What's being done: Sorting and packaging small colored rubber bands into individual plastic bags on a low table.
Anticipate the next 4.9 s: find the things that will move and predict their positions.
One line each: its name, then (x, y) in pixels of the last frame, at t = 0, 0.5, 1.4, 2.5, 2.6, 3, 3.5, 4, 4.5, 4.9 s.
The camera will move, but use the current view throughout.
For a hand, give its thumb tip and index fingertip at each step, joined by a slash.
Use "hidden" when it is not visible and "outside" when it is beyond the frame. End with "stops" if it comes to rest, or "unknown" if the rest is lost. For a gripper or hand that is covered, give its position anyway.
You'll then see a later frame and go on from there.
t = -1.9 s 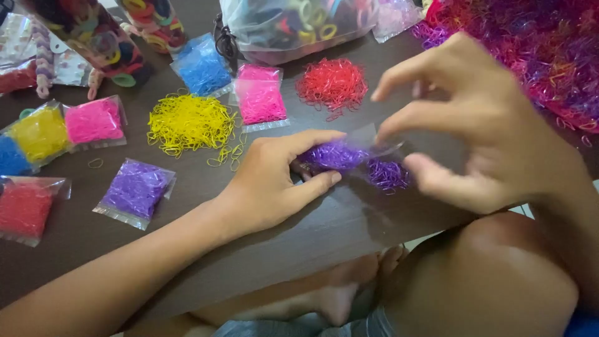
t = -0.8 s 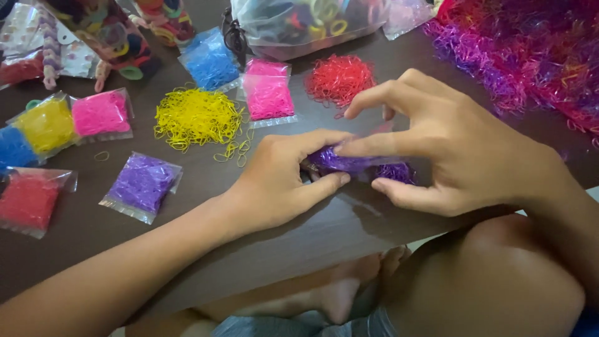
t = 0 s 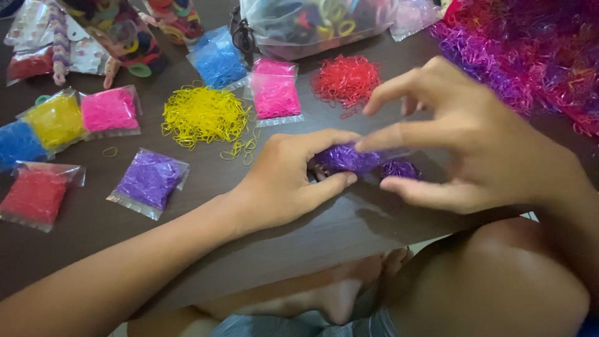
clear plastic bag of purple rubber bands: (348, 157) (347, 147) (342, 134) (345, 144) (346, 146) (349, 149) (349, 151) (338, 160) (338, 168) (336, 174)
left hand: (342, 180)/(355, 143) (343, 172)/(356, 131) (342, 163)/(351, 117) (340, 171)/(351, 124) (340, 174)/(352, 125) (340, 174)/(354, 125) (342, 176)/(354, 129) (343, 179)/(359, 142) (348, 186)/(361, 149) (346, 189)/(361, 154)
right hand: (394, 183)/(366, 153) (453, 142)/(398, 111) (406, 156)/(395, 155) (416, 97)/(434, 90) (415, 104)/(434, 96) (395, 110)/(413, 107) (408, 166)/(384, 141) (376, 173)/(355, 160) (373, 165)/(362, 164) (364, 170)/(361, 172)

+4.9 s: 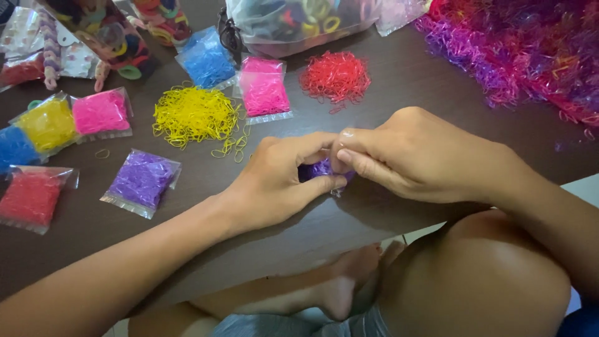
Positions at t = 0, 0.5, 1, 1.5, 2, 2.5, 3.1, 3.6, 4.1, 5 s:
clear plastic bag of purple rubber bands: (324, 168) (332, 161) (341, 166) (346, 181) (343, 159) (333, 113) (329, 121) (327, 121) (363, 175) (367, 180)
left hand: (335, 183)/(349, 148) (336, 180)/(344, 150) (342, 185)/(347, 150) (347, 186)/(351, 165) (339, 173)/(345, 152) (352, 138)/(341, 94) (348, 146)/(337, 99) (340, 148)/(335, 96) (377, 190)/(368, 152) (380, 201)/(365, 156)
right hand: (351, 163)/(349, 165) (353, 156)/(344, 151) (378, 142)/(360, 141) (375, 131)/(361, 133) (370, 126)/(358, 126) (460, 116)/(441, 103) (433, 151)/(409, 127) (417, 128)/(415, 132) (428, 127)/(425, 132) (447, 122)/(438, 136)

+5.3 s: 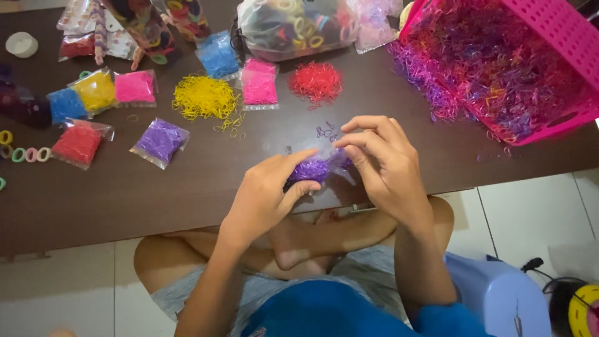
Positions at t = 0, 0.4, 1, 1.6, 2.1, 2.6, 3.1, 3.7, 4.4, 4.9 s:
clear plastic bag of purple rubber bands: (312, 169) (311, 173) (312, 174) (311, 173) (311, 175) (312, 177) (316, 179) (284, 155) (299, 163) (303, 167)
left hand: (317, 186)/(314, 152) (318, 188)/(315, 155) (315, 188)/(315, 157) (314, 186)/(315, 159) (314, 188)/(315, 161) (313, 189)/(317, 163) (316, 190)/(319, 165) (295, 167)/(287, 141) (309, 174)/(301, 150) (313, 179)/(309, 157)
right hand: (346, 144)/(336, 149) (338, 189)/(331, 177) (336, 189)/(322, 175) (332, 186)/(318, 167) (332, 188)/(315, 174) (331, 182)/(312, 181) (332, 194)/(317, 177) (362, 170)/(361, 141) (374, 148)/(371, 148) (370, 149)/(375, 146)

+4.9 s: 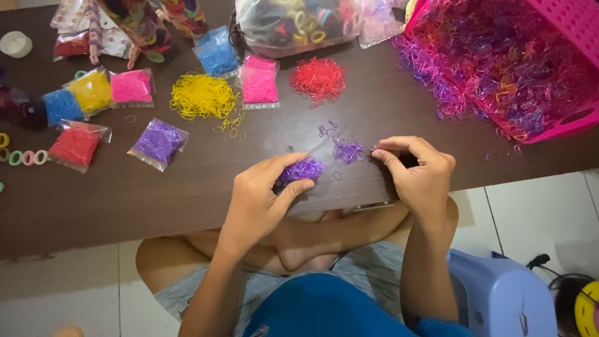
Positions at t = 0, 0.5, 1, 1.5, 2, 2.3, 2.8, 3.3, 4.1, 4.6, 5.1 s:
right hand: (373, 149)/(378, 146) (360, 141)/(359, 149) (339, 156)/(333, 165) (338, 189)/(329, 169) (335, 186)/(324, 184) (329, 178)/(323, 180) (331, 162)/(319, 163) (338, 181)/(322, 177) (334, 185)/(315, 174) (325, 178)/(313, 176) (332, 180)/(321, 172)

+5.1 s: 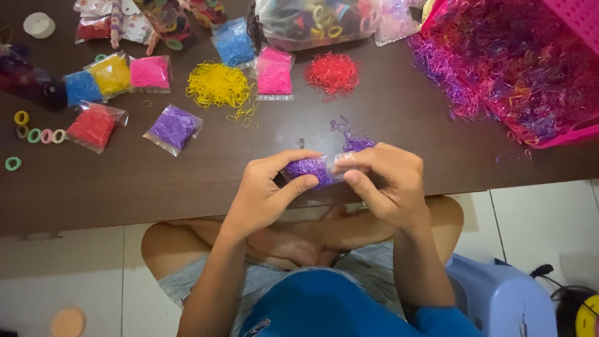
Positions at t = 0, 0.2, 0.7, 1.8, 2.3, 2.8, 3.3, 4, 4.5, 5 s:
clear plastic bag of purple rubber bands: (312, 170) (311, 170) (292, 155) (291, 153) (294, 156) (296, 157) (300, 159) (306, 162) (309, 165) (312, 171)
small pinch of purple rubber bands: hidden hidden (340, 121) hidden (386, 143) (395, 146) (395, 146) (396, 143) (349, 150) hidden
left hand: (317, 177)/(319, 157) (317, 179)/(318, 157) (297, 162)/(297, 141) (297, 159)/(295, 138) (300, 163)/(298, 141) (301, 164)/(299, 141) (303, 167)/(302, 145) (316, 171)/(314, 149) (316, 177)/(315, 152) (319, 183)/(318, 155)
right hand: (343, 174)/(333, 165) (347, 177)/(333, 164) (379, 157)/(381, 137) (368, 110)/(353, 128) (410, 126)/(392, 134) (406, 122)/(370, 111) (411, 156)/(408, 136) (403, 138)/(400, 144) (351, 146)/(351, 150) (368, 163)/(338, 162)

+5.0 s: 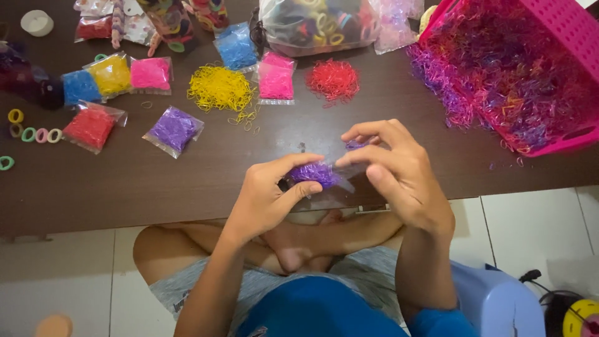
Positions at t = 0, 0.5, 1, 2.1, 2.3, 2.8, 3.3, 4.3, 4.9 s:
clear plastic bag of purple rubber bands: (314, 174) (312, 175) (314, 173) (310, 169) (309, 168) (311, 171) (313, 169) (329, 110) (354, 68)
left hand: (320, 186)/(320, 159) (319, 190)/(319, 158) (318, 189)/(317, 158) (319, 178)/(317, 156) (320, 179)/(317, 156) (320, 181)/(318, 158) (319, 180)/(318, 157) (339, 131)/(333, 92) (360, 88)/(356, 40)
right hand: (371, 168)/(340, 166) (346, 182)/(315, 167) (357, 178)/(330, 171) (393, 146)/(396, 154) (389, 148)/(390, 155) (372, 169)/(378, 158) (383, 164)/(382, 163) (375, 157)/(381, 163) (393, 40)/(393, 40)

